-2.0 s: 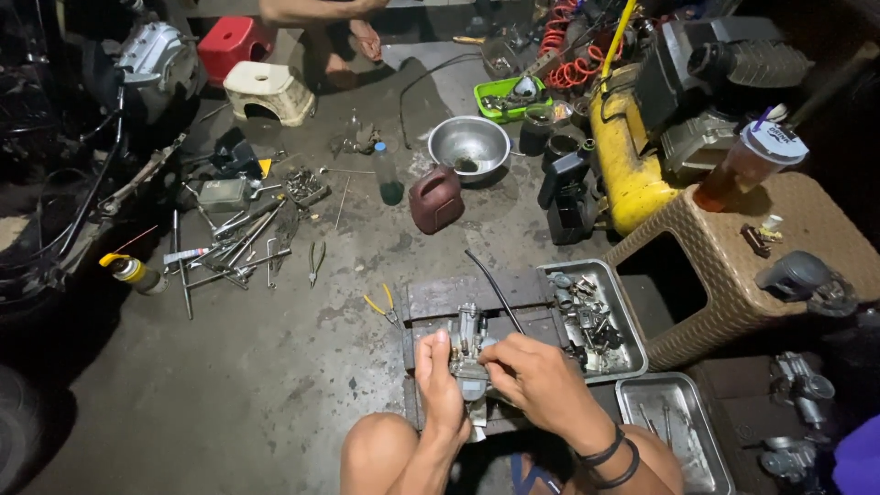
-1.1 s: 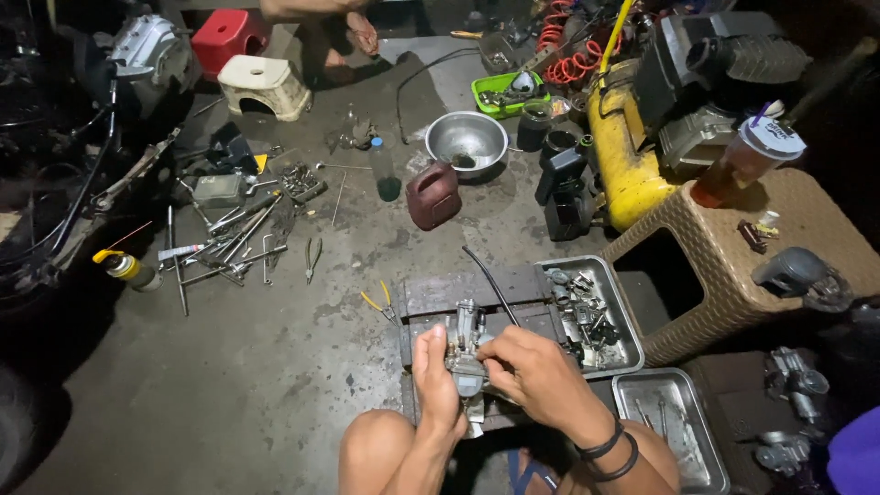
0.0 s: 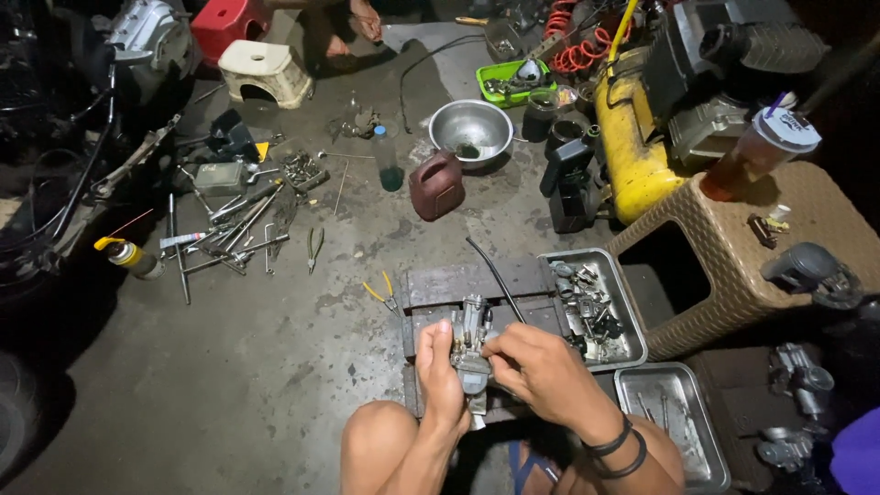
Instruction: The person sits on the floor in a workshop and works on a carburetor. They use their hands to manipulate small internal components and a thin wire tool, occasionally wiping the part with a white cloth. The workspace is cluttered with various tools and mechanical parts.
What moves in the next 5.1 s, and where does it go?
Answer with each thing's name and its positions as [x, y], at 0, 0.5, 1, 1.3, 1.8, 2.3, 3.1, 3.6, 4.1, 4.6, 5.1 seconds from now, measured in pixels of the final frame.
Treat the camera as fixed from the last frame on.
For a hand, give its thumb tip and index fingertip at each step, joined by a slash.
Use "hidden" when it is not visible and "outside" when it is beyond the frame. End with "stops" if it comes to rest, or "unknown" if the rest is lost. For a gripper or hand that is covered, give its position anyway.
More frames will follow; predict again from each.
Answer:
small carburetor screw: [483, 351] [483, 351] [479, 350] [500, 345] [484, 349] [488, 356] [496, 349] stops
left hand: [442, 326]/[452, 339] [430, 326]/[443, 340] [426, 328]/[437, 340] [424, 329]/[436, 336] [455, 335]/[445, 334] [467, 341]/[451, 306] [485, 348]/[440, 310] stops
right hand: [493, 360]/[491, 359] [495, 359]/[491, 354] [489, 356]/[484, 354] [511, 348]/[504, 342] [495, 353]/[492, 351] [500, 357]/[497, 361] [504, 359]/[505, 350] [504, 357]/[507, 352] [506, 355]/[505, 349] [500, 355]/[500, 344] [499, 353]/[500, 349]

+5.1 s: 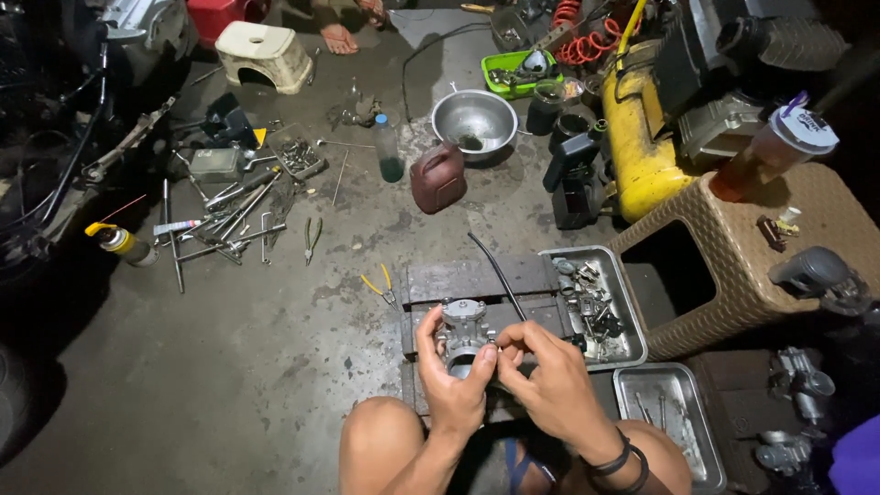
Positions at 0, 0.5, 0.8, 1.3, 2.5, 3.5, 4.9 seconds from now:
silver metal carburetor: [465, 342] [468, 342] [466, 342] [468, 340] [439, 341] [450, 343] [453, 346]
small carburetor screw: [496, 349] [500, 350] [500, 351] [500, 349] [476, 347] [480, 350] [483, 356]
left hand: [488, 348]/[443, 309] [491, 348]/[448, 311] [488, 348]/[445, 309] [489, 346]/[448, 309] [452, 340]/[414, 311] [467, 346]/[426, 310] [469, 349]/[431, 313]
right hand: [500, 353]/[502, 350] [506, 357]/[507, 350] [512, 358]/[509, 350] [509, 354]/[509, 347] [481, 350]/[482, 343] [485, 361]/[482, 348] [486, 363]/[494, 356]

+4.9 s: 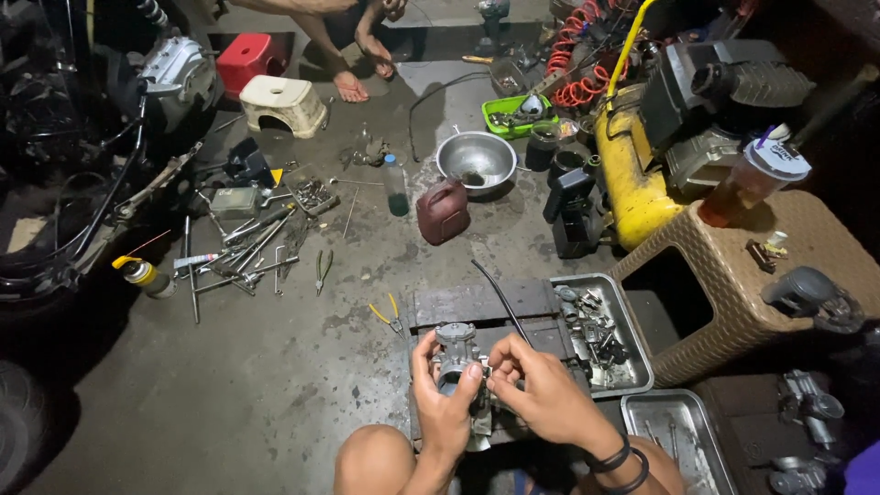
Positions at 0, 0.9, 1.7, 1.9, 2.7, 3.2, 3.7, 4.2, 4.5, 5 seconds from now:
silver metal carburetor: [458, 364] [460, 367] [460, 367] [460, 367] [462, 366] [463, 368] [452, 369] [465, 374] [471, 373] [479, 373]
small carburetor screw: [487, 373] [490, 375] [492, 375] [491, 376] [490, 380] [491, 379] [500, 355] [521, 337] [512, 343] [500, 361]
left hand: [474, 366]/[437, 334] [478, 370]/[442, 335] [477, 370]/[442, 336] [478, 371]/[441, 336] [478, 370]/[443, 337] [480, 373]/[445, 338] [453, 352]/[425, 330] [454, 349]/[443, 336] [452, 350]/[447, 335] [458, 347]/[461, 339]
right hand: [490, 379]/[497, 372] [492, 383]/[500, 379] [494, 380]/[502, 377] [495, 380]/[501, 376] [491, 389]/[500, 385] [493, 384]/[498, 379] [504, 356]/[505, 347] [526, 340]/[520, 329] [521, 348]/[514, 344] [513, 366]/[504, 359]

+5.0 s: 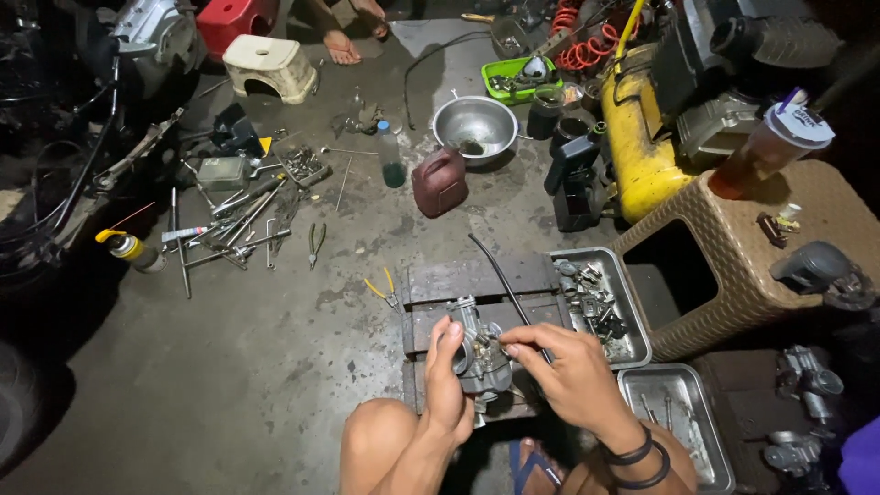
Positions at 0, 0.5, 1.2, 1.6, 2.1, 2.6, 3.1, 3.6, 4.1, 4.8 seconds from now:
silver metal carburetor: [476, 353] [473, 351] [471, 350] [468, 349] [462, 346] [456, 347] stops
left hand: [454, 327]/[458, 318] [459, 324]/[456, 317] [465, 327]/[447, 312] [459, 327]/[441, 313] [460, 330]/[434, 316] [459, 335]/[422, 316] stops
right hand: [512, 348]/[502, 340] [500, 361]/[495, 357] [495, 354]/[493, 348] [496, 353]/[501, 344] [489, 353]/[494, 346] stops

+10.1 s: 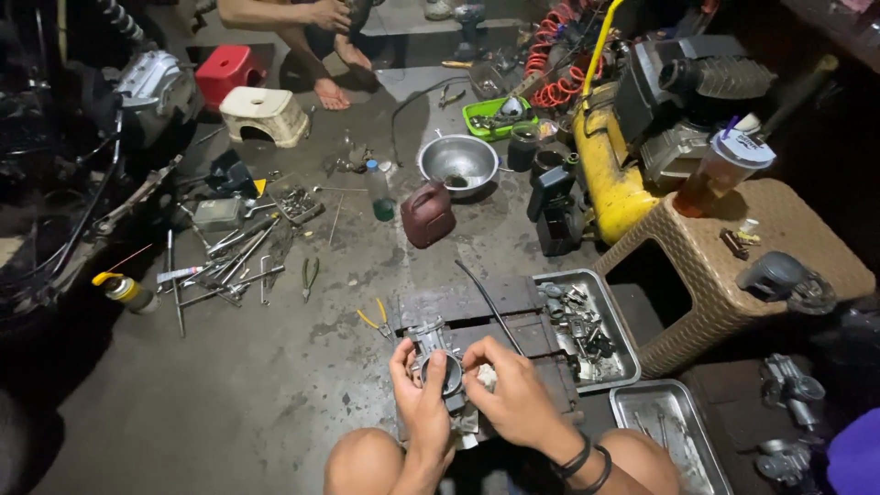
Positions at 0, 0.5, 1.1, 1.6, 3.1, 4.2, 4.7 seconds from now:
silver metal carburetor: [437, 366] [342, 404] [341, 415] [364, 405] [448, 335] [448, 349] [448, 348]
small carburetor screw: [463, 370] [486, 345] [484, 383] [479, 373] [487, 332] [471, 349] [472, 350]
left hand: [435, 354]/[412, 340] [323, 390]/[311, 378] [321, 399]/[322, 382] [350, 389]/[341, 378] [428, 315]/[418, 304] [422, 328]/[416, 306] [424, 327]/[416, 306]
right hand: [469, 376]/[468, 369] [496, 350]/[499, 349] [496, 393]/[488, 386] [490, 374]/[489, 375] [504, 332]/[504, 321] [479, 357]/[485, 341] [480, 356]/[485, 346]

